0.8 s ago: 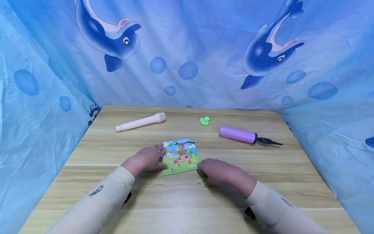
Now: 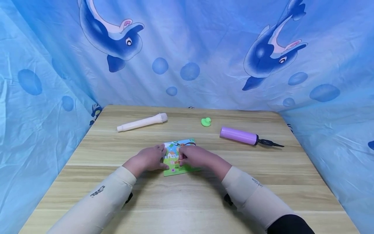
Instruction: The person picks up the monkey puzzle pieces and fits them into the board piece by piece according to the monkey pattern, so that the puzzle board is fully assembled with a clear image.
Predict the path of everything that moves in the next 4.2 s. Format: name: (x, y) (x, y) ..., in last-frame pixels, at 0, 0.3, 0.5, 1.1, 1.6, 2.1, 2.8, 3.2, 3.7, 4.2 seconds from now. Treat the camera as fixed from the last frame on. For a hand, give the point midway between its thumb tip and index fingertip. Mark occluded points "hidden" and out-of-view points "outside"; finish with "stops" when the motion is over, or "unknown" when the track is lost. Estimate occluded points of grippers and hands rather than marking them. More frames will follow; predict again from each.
green puzzle piece with monkey detail: hidden hidden hidden hidden (229, 179) (227, 177) (219, 175) (202, 162) (190, 161) (189, 162)
right hand: (177, 164) (176, 165) (175, 166) (173, 174) (206, 168) (223, 175) (215, 170) (197, 158) (188, 158) (188, 165)

